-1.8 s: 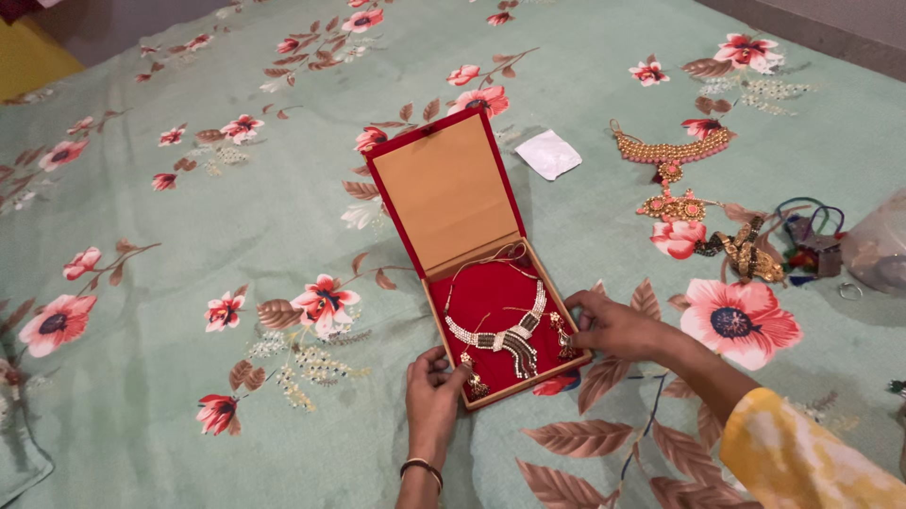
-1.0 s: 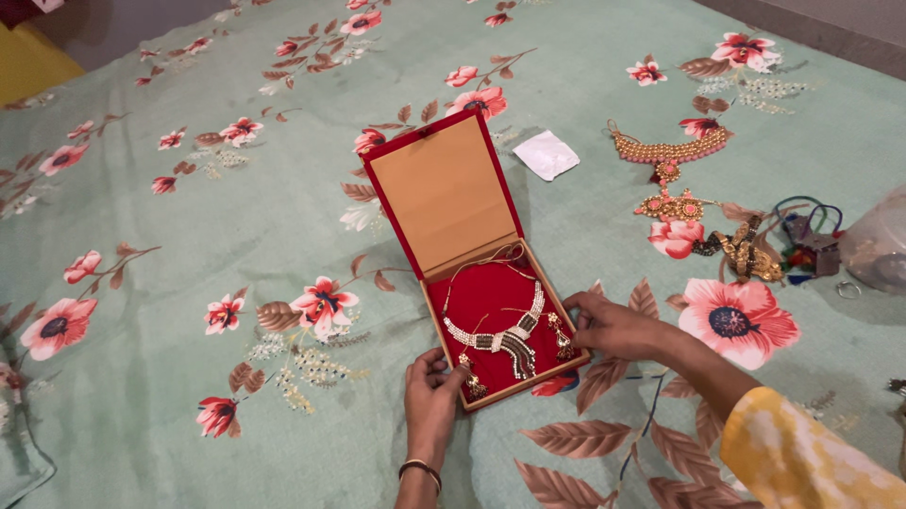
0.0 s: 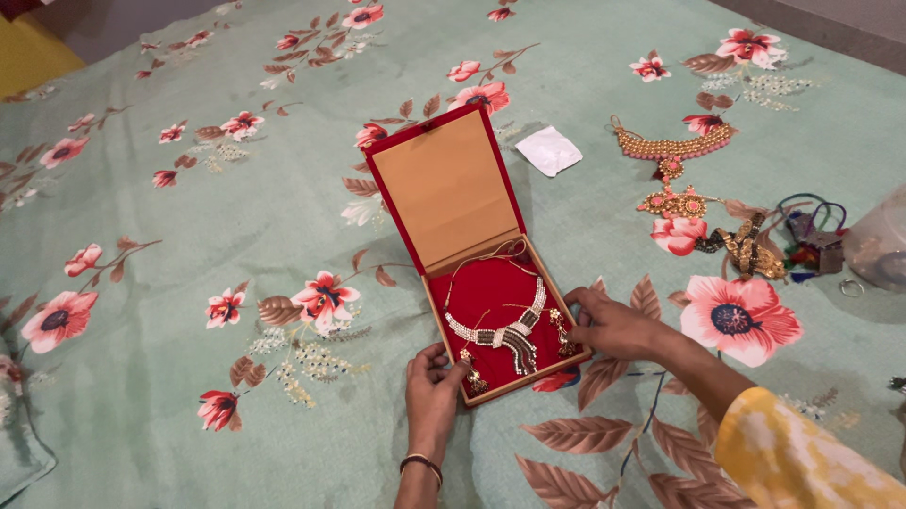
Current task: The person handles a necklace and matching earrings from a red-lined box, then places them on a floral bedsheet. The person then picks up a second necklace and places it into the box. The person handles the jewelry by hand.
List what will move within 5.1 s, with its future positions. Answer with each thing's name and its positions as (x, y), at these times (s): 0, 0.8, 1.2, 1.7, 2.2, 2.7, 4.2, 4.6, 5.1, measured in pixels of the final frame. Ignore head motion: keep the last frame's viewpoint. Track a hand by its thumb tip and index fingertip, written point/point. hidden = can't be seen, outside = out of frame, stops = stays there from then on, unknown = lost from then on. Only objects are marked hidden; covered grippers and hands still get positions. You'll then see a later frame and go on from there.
left hand: (466, 361)/(446, 347) (462, 359)/(446, 346) (456, 347)/(446, 349) (463, 352)/(445, 347) (456, 354)/(446, 347) (446, 356)/(449, 361) (514, 431)/(464, 374) (514, 426)/(463, 374) (511, 421)/(455, 364)
right hand: (571, 335)/(565, 302) (568, 333)/(566, 306) (565, 321)/(567, 306) (564, 339)/(564, 307) (559, 342)/(563, 305) (541, 327)/(566, 296) (565, 393)/(570, 334) (564, 390)/(565, 338) (566, 390)/(580, 332)

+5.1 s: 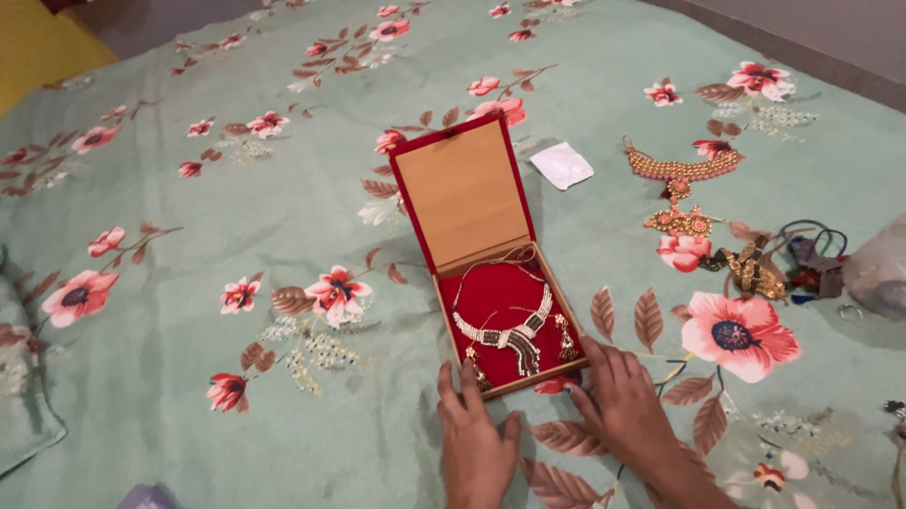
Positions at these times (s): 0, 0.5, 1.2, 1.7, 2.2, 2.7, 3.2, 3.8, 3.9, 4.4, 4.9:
left hand: (515, 416)/(464, 357) (536, 376)/(493, 312) (627, 345)/(603, 276) (665, 305)/(641, 255) (652, 299)/(633, 269) (648, 304)/(636, 274) (623, 298)/(619, 280) (445, 318)/(430, 309) (443, 321)/(428, 311) (469, 347)/(435, 303) (475, 350)/(438, 303)
right hand: (571, 389)/(588, 335) (583, 377)/(598, 327) (619, 319)/(618, 287) (684, 304)/(690, 272) (687, 305)/(694, 293) (693, 302)/(697, 286) (697, 300)/(700, 283) (567, 296)/(569, 274) (563, 308)/(563, 278) (563, 320)/(560, 281) (563, 319)/(561, 284)

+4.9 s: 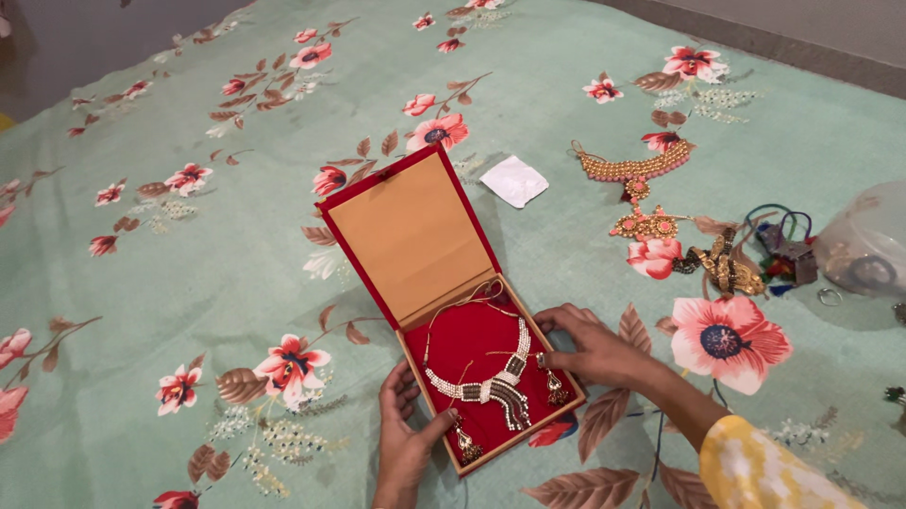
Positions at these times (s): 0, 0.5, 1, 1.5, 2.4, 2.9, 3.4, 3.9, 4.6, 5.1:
left hand: (456, 414)/(407, 365) (456, 412)/(406, 365) (458, 412)/(408, 364) (456, 411)/(407, 361) (452, 408)/(409, 363) (448, 407)/(408, 364) (436, 402)/(409, 363) (448, 409)/(409, 364) (445, 407)/(409, 364) (455, 428)/(412, 380)
right hand: (544, 363)/(536, 322) (548, 369)/(536, 321) (548, 370)/(537, 321) (553, 388)/(536, 321) (564, 399)/(537, 320) (552, 388)/(533, 322) (547, 373)/(535, 324) (545, 364)/(534, 325) (551, 385)/(536, 325) (557, 398)/(540, 331)

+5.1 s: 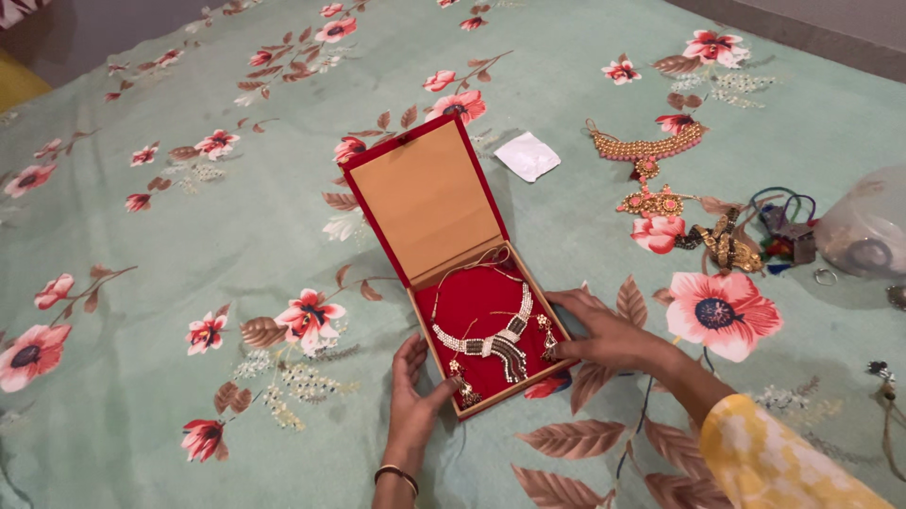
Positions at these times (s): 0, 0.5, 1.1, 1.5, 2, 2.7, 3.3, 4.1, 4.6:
left hand: (458, 379)/(419, 334) (462, 386)/(422, 340) (465, 391)/(423, 339) (468, 359)/(435, 332) (536, 368)/(532, 352) (537, 369)/(537, 362) (538, 370)/(532, 354) (536, 370)/(541, 359) (537, 370)/(544, 360)
right hand: (556, 356)/(544, 294) (555, 352)/(544, 295) (554, 354)/(544, 297) (555, 325)/(543, 295) (556, 347)/(544, 295) (557, 351)/(543, 295) (559, 350)/(544, 296) stops

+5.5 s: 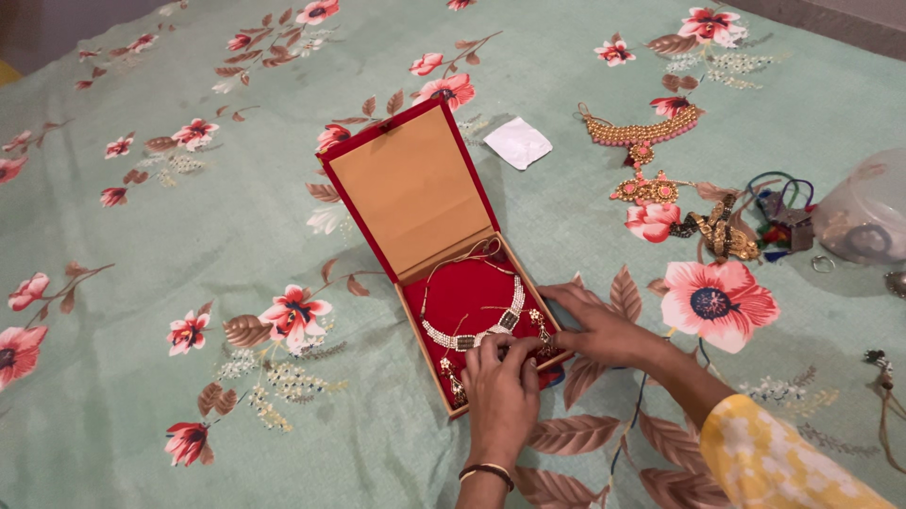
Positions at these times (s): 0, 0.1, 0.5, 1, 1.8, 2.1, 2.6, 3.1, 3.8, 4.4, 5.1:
left hand: (532, 363)/(537, 345) (531, 364)/(536, 346) (531, 364)/(533, 336) (532, 364)/(536, 340) (532, 365)/(536, 337) (533, 363)/(539, 340) (533, 364)/(537, 340) (464, 405)/(457, 380) (458, 411)/(437, 387) (506, 377)/(496, 363) (541, 348)/(535, 331)
right hand: (556, 342)/(537, 288) (557, 344)/(539, 288) (552, 334)/(539, 288) (553, 337)/(538, 287) (554, 334)/(540, 288) (553, 339)/(539, 286) (555, 336)/(540, 289) (567, 336)/(546, 297) (539, 380)/(547, 304) (582, 370)/(567, 328) (565, 326)/(560, 319)

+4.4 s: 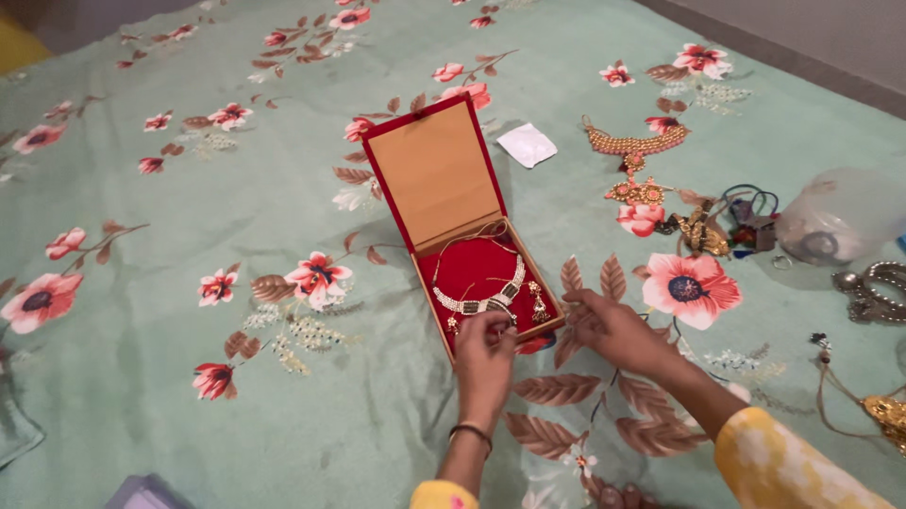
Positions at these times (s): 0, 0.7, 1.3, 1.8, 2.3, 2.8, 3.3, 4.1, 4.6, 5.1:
left hand: (511, 332)/(503, 321) (542, 312)/(538, 298) (542, 317)/(531, 307) (545, 317)/(534, 313) (545, 317)/(530, 307) (539, 316)/(533, 310) (531, 314)/(529, 309) (536, 319)/(536, 312) stops
right hand: (577, 332)/(566, 298) (564, 297)/(559, 292) (569, 292)/(557, 294) (570, 293)/(557, 295) (559, 309)/(557, 295) (560, 307)/(557, 295) (553, 315)/(556, 295) stops

